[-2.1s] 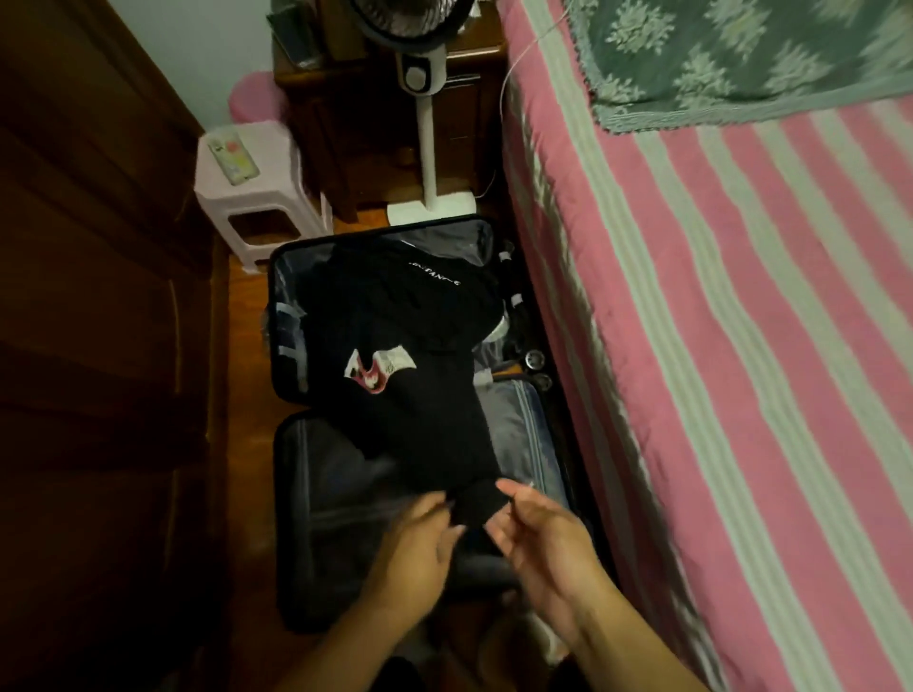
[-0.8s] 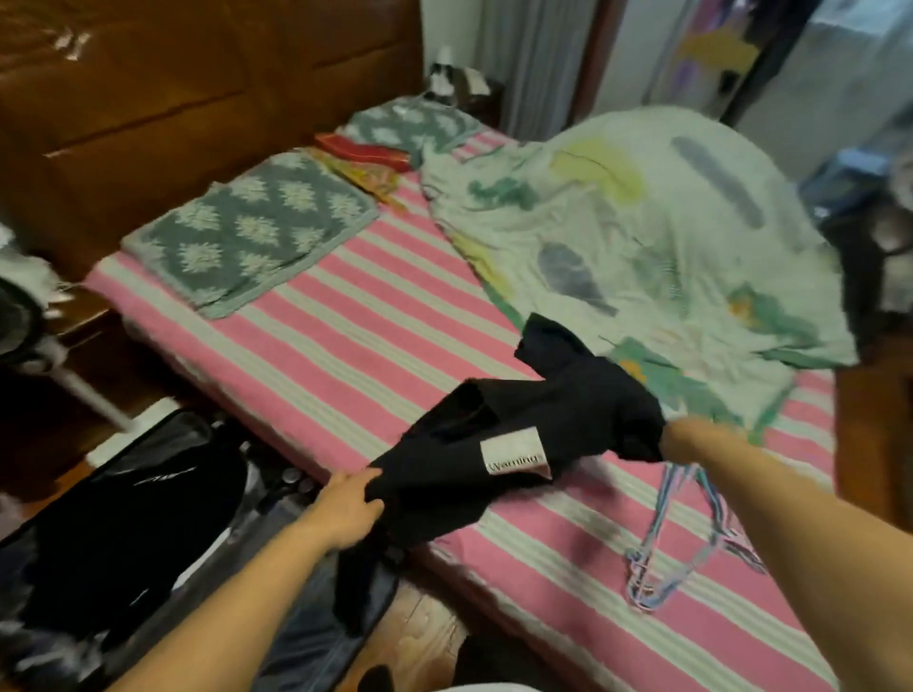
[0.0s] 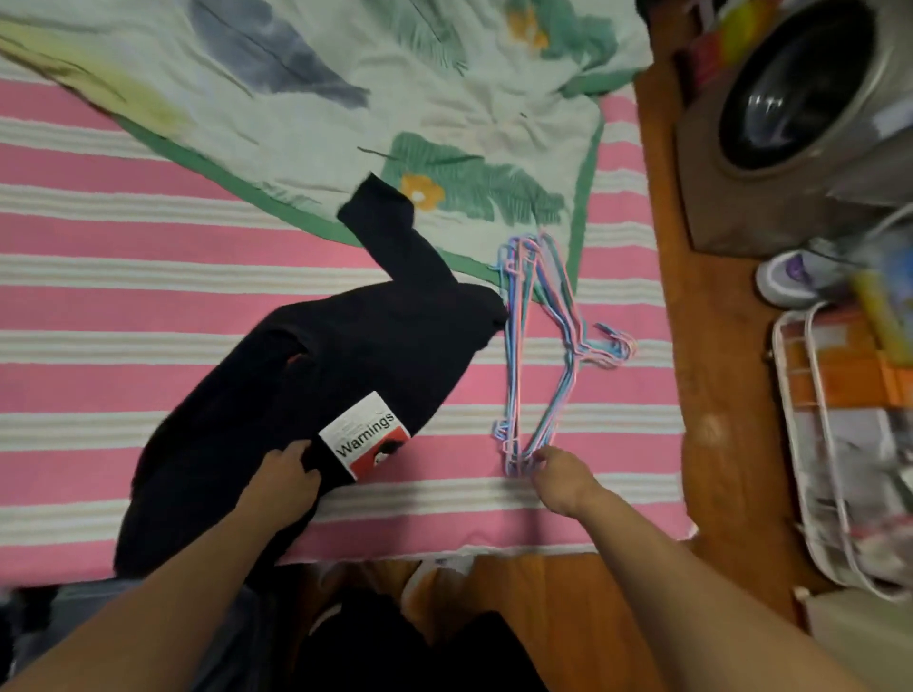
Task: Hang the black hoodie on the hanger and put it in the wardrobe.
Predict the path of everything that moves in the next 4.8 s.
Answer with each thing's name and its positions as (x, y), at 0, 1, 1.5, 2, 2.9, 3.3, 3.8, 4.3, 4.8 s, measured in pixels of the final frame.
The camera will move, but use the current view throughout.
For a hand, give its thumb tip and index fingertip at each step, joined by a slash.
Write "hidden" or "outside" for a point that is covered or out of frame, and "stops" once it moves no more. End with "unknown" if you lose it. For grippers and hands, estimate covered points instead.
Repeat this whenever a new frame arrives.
black hoodie with Warnings print: (321, 399) (296, 394) (296, 394) (332, 413) (316, 402) (348, 393) (350, 399) (320, 391) (241, 433)
pink plastic hanger: (549, 350) (541, 376) (276, 392) (356, 389) (379, 375) (405, 390) (423, 395) (442, 384) (520, 241)
left hand: (309, 473)/(302, 448) (432, 458)/(435, 455) (239, 483)/(284, 479) (151, 463)/(137, 454) (139, 263)/(143, 253) (255, 391)/(247, 381) (260, 345)/(233, 366) (195, 391)/(191, 395) (37, 379)/outside
right hand: (538, 471)/(533, 467) (595, 429)/(587, 447) (345, 358)/(311, 384) (392, 376)/(371, 373) (402, 336)/(388, 342) (435, 364)/(420, 368) (457, 367)/(443, 374) (475, 356)/(460, 369) (548, 171)/(541, 205)

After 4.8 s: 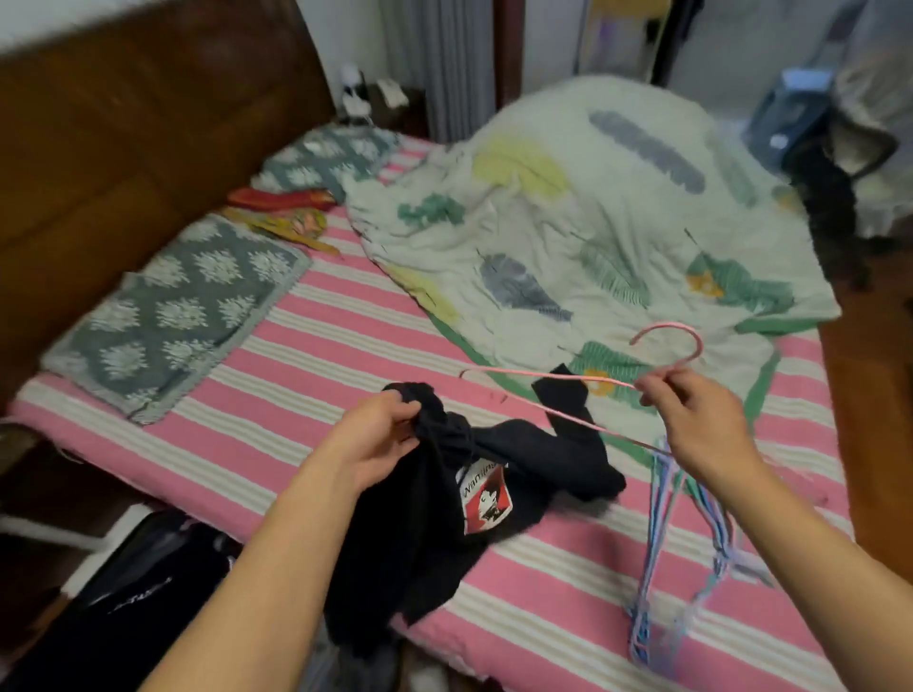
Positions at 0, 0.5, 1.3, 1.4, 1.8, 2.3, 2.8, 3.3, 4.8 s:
black hoodie with Warnings print: (442, 492) (457, 494) (496, 475) (494, 481) (506, 491) (495, 451) (439, 399) (382, 546) (325, 510)
pink plastic hanger: (635, 414) (684, 354) (900, 307) (876, 323) (755, 362) (720, 378) (693, 319) (400, 478) (125, 437)
left hand: (422, 413)/(412, 403) (484, 357)/(499, 229) (479, 311)/(468, 183) (471, 319)/(455, 195) (511, 348)/(508, 221) (547, 344)/(556, 256) (347, 95)/(327, 108) (345, 464)/(328, 451) (33, 462)/(65, 459)
right hand: (641, 380)/(635, 394) (670, 290)/(672, 322) (910, 200)/(879, 240) (889, 217)/(858, 252) (761, 283)/(741, 309) (756, 283)/(724, 318) (751, 231)/(723, 267) (584, 412)/(557, 415) (389, 398)/(379, 374)

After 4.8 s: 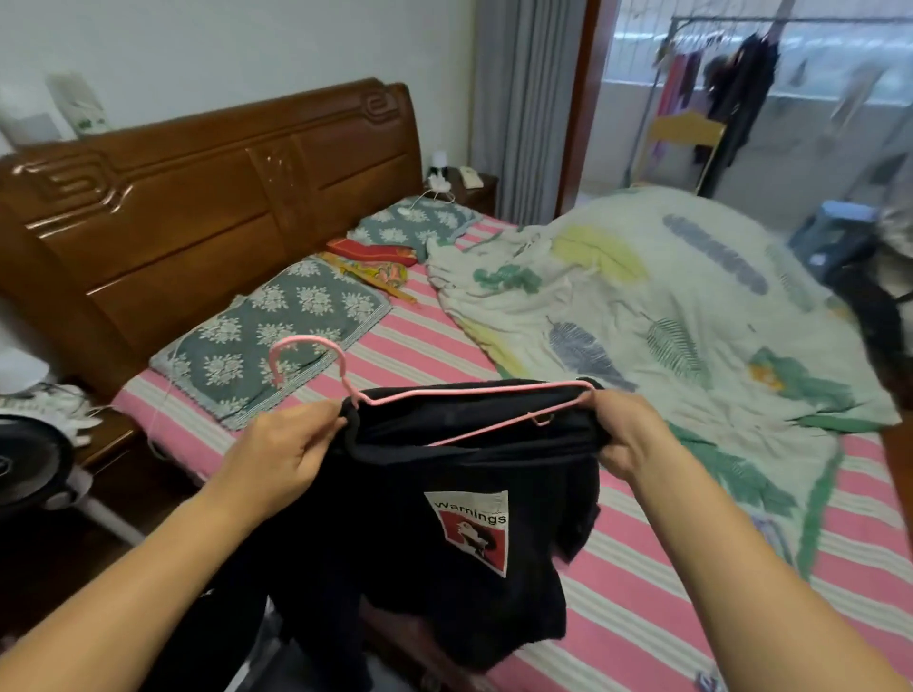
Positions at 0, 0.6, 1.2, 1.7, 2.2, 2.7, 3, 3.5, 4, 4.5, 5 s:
black hoodie with Warnings print: (449, 521) (495, 473) (521, 394) (507, 408) (490, 434) (437, 454) (370, 511) hidden hidden hidden hidden
pink plastic hanger: (378, 414) (475, 317) (573, 203) (499, 222) (463, 293) (421, 291) (270, 384) hidden hidden hidden hidden
left hand: (339, 418)/(334, 423) (448, 320)/(451, 321) (394, 196)/(363, 229) (436, 211)/(411, 239) (404, 282)/(367, 297) (343, 285)/(333, 299) (150, 401)/(129, 428) unknown
right hand: (565, 417)/(560, 397) (575, 307)/(564, 290) (664, 241)/(675, 259) (667, 267)/(655, 288) (689, 274)/(697, 324) (501, 346)/(477, 303) (484, 472)/(402, 430) unknown

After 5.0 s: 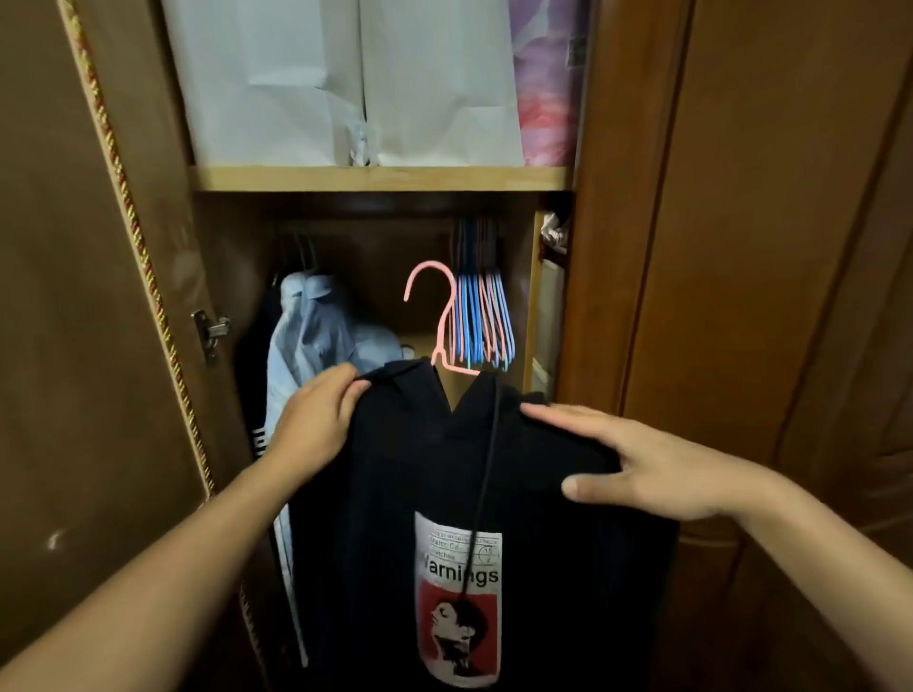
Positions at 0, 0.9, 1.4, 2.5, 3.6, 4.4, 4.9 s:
black hoodie with Warnings print: (471, 556) (413, 451) (377, 391) (385, 378) (339, 396) stops
pink plastic hanger: (442, 368) (433, 318) (398, 264) (401, 264) (314, 255) stops
pink plastic hanger: hidden hidden hidden hidden (446, 293) (433, 285) (407, 308)
left hand: (360, 378)/(352, 395) (272, 350)/(270, 318) (234, 301)/(224, 274) (227, 311)/(209, 313) (221, 317)/(208, 323) (223, 317)/(208, 325) (252, 339)/(235, 332)
right hand: (557, 484)/(518, 405) (480, 385)/(444, 348) (419, 311)/(408, 285) (409, 321)/(410, 291) (455, 325)/(457, 306) (443, 289)/(450, 294) (451, 341)/(442, 345)

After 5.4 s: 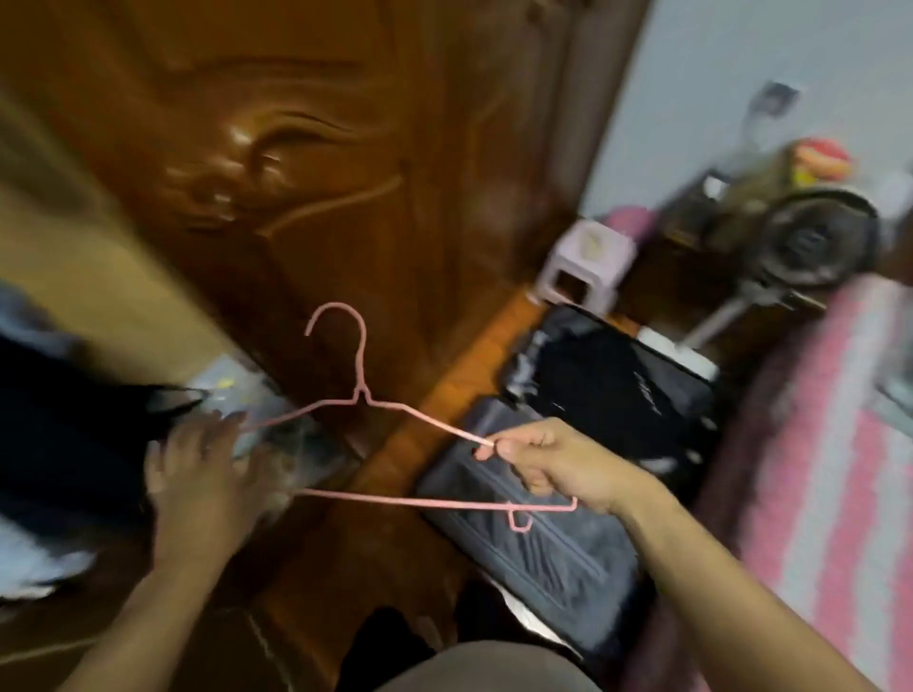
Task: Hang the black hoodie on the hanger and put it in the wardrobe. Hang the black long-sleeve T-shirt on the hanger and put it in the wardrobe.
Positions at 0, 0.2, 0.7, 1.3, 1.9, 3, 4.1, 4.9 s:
pink plastic hanger: (364, 442) (509, 521) outside outside outside stops
black long-sleeve T-shirt with white lettering: (606, 392) (606, 392) (606, 392) (606, 392) (606, 392) (608, 393) (637, 566) outside
left hand: (259, 461)/(242, 438) (349, 488)/(351, 507) outside/(685, 669) outside (551, 479)/(554, 477) (530, 469)/(547, 445) (750, 508)/(748, 500) outside
right hand: (500, 446)/(483, 460) (643, 584)/(630, 590) outside outside (721, 581)/(718, 574) (599, 419)/(599, 411) (810, 569)/(837, 555) outside

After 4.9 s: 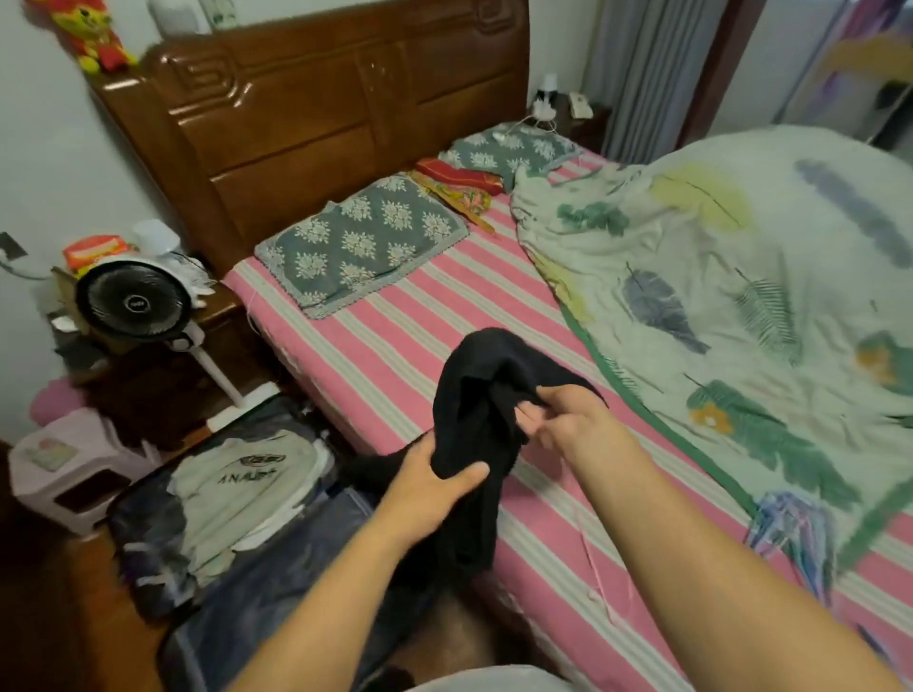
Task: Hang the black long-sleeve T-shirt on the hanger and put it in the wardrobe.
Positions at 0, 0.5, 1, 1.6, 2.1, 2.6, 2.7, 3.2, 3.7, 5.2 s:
pink plastic hanger: (606, 571) (606, 571) (606, 571) (606, 571) (606, 571) (597, 520) (595, 511) (663, 432) (717, 147) (611, 314)
black long-sleeve T-shirt with white lettering: (478, 442) (529, 486) (529, 424) (500, 335) (517, 441) (518, 443) (516, 441) (550, 431) (540, 428) (562, 433)
left hand: (484, 468)/(473, 453) (529, 386)/(535, 400) (409, 387)/(430, 372) (387, 252)/(389, 246) (443, 508)/(452, 513) (448, 520)/(454, 504) (449, 523)/(455, 506) (468, 397)/(481, 395) (512, 262)/(504, 283) (397, 250)/(403, 278)
right hand: (535, 398)/(524, 387) (529, 409)/(522, 367) (574, 271)/(544, 264) (633, 265)/(601, 258) (636, 562)/(637, 560) (616, 480)/(612, 493) (613, 478)/(603, 484) (699, 405)/(685, 412) (754, 193)/(757, 172) (642, 304)/(643, 320)

